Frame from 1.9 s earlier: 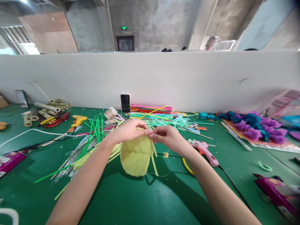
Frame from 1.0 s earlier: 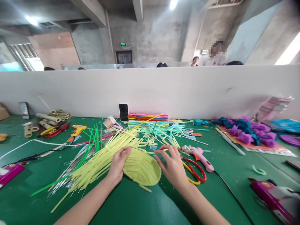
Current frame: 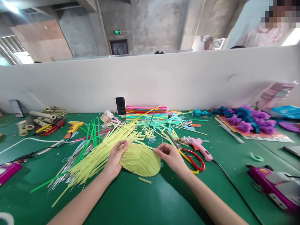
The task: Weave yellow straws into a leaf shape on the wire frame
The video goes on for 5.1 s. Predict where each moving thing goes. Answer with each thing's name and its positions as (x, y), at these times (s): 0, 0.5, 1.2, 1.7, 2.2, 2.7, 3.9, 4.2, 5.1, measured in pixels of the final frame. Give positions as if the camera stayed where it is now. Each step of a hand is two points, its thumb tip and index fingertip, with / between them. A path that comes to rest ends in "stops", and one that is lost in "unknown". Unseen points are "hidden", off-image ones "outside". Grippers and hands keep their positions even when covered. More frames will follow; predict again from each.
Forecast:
yellow woven leaf on a green wire stem: (140, 160) (139, 161) (136, 164) (133, 174) (134, 190) (148, 200) (150, 200) stops
left hand: (128, 144)/(127, 144) (127, 144)/(126, 144) (123, 143)/(126, 146) (136, 156)/(135, 155) (136, 157)/(136, 164) (147, 170)/(139, 174) (145, 170)/(140, 174) (146, 172)/(140, 174) (145, 167)/(140, 171)
right hand: (154, 149)/(157, 152) (154, 152)/(154, 155) (153, 151)/(155, 155) (152, 154)/(152, 156) (150, 157)/(150, 158) (148, 163)/(144, 162) (144, 166)/(144, 166) (144, 166)/(144, 164) (149, 161)/(147, 159)

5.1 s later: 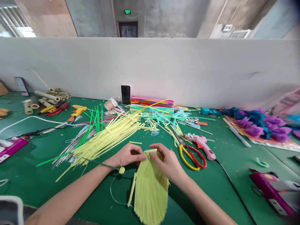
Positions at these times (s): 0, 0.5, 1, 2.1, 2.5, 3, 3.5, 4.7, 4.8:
yellow woven leaf on a green wire stem: (151, 187) (152, 189) (152, 188) (152, 192) (152, 183) (149, 146) (135, 139) (136, 141) (136, 141)
left hand: (147, 158)/(142, 161) (146, 157)/(143, 156) (146, 157)/(143, 155) (144, 161)/(142, 158) (144, 152)/(142, 157) (143, 166)/(149, 151) (141, 146)/(145, 139) (138, 147)/(145, 144) (138, 147)/(144, 144)
right hand: (152, 153)/(150, 150) (151, 151)/(151, 155) (151, 152)/(151, 155) (147, 156)/(147, 160) (155, 149)/(155, 150) (170, 137)/(167, 138) (162, 142)/(159, 139) (158, 146)/(159, 146) (160, 145)/(159, 146)

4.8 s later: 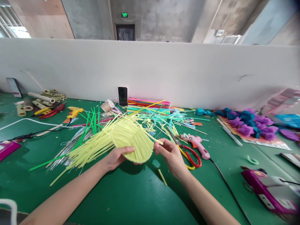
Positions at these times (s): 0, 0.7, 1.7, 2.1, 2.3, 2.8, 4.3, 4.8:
left hand: (135, 148)/(141, 145) (138, 153)/(142, 145) (134, 150)/(138, 139) (132, 148)/(136, 139) (133, 149)/(137, 141) (135, 150)/(139, 142) (138, 150)/(141, 140) (139, 151)/(141, 140)
right hand: (156, 145)/(156, 146) (153, 147)/(154, 150) (160, 148)/(161, 148) (163, 141)/(164, 152) (161, 141)/(156, 143) (154, 147)/(151, 145) (156, 144)/(156, 147) (156, 145)/(156, 149)

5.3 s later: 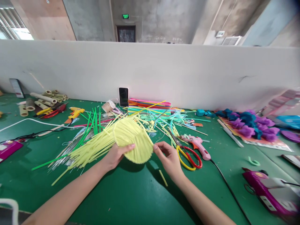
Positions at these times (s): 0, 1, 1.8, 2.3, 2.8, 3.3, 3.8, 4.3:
yellow woven leaf on a green wire stem: (133, 141) (129, 158) (125, 171) (120, 177) (122, 169) (129, 153) (133, 152) (133, 152)
left hand: (135, 144)/(136, 133) (132, 145)/(133, 141) (137, 151)/(139, 145) (139, 154)/(139, 153) (133, 141)/(132, 142) (125, 130)/(124, 131) (129, 135)/(130, 132) (131, 137)/(132, 135)
right hand: (154, 147)/(153, 150) (151, 150)/(150, 156) (144, 157)/(145, 162) (139, 161)/(141, 166) (149, 160)/(148, 154) (152, 150)/(148, 147) (152, 152)/(147, 146) (150, 153)/(145, 147)

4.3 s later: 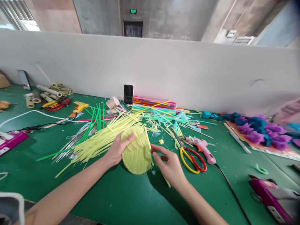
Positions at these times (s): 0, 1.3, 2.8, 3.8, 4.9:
yellow woven leaf on a green wire stem: (137, 151) (136, 159) (132, 175) (130, 178) (129, 180)
left hand: (136, 135)/(137, 133) (139, 138)/(140, 137) (143, 152)/(145, 148) (142, 154)/(144, 149) (143, 157)/(145, 152)
right hand: (154, 152)/(149, 147) (155, 152)/(153, 152) (155, 148)/(152, 154) (153, 156)/(153, 163) (153, 159)/(152, 164)

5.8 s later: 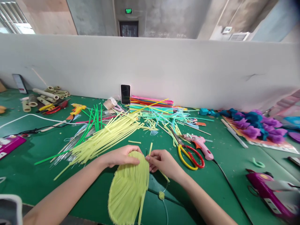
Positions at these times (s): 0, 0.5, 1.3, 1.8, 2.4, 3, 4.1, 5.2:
yellow woven leaf on a green wire stem: (129, 188) (124, 194) (127, 190) (127, 186) (127, 185) (134, 164) (134, 152) (134, 151)
left hand: (143, 163)/(142, 158) (144, 169)/(141, 166) (143, 160)/(140, 161) (140, 154)/(139, 158) (141, 153)/(138, 157) (135, 138)/(134, 141) (129, 131)/(129, 135) (129, 130)/(129, 135)
right hand: (144, 156)/(148, 163) (140, 159)/(144, 164) (145, 160)/(140, 159) (145, 163)/(139, 160) (154, 152)/(152, 147) (151, 155)/(145, 151) (156, 148)/(154, 146) (151, 151)/(152, 148)

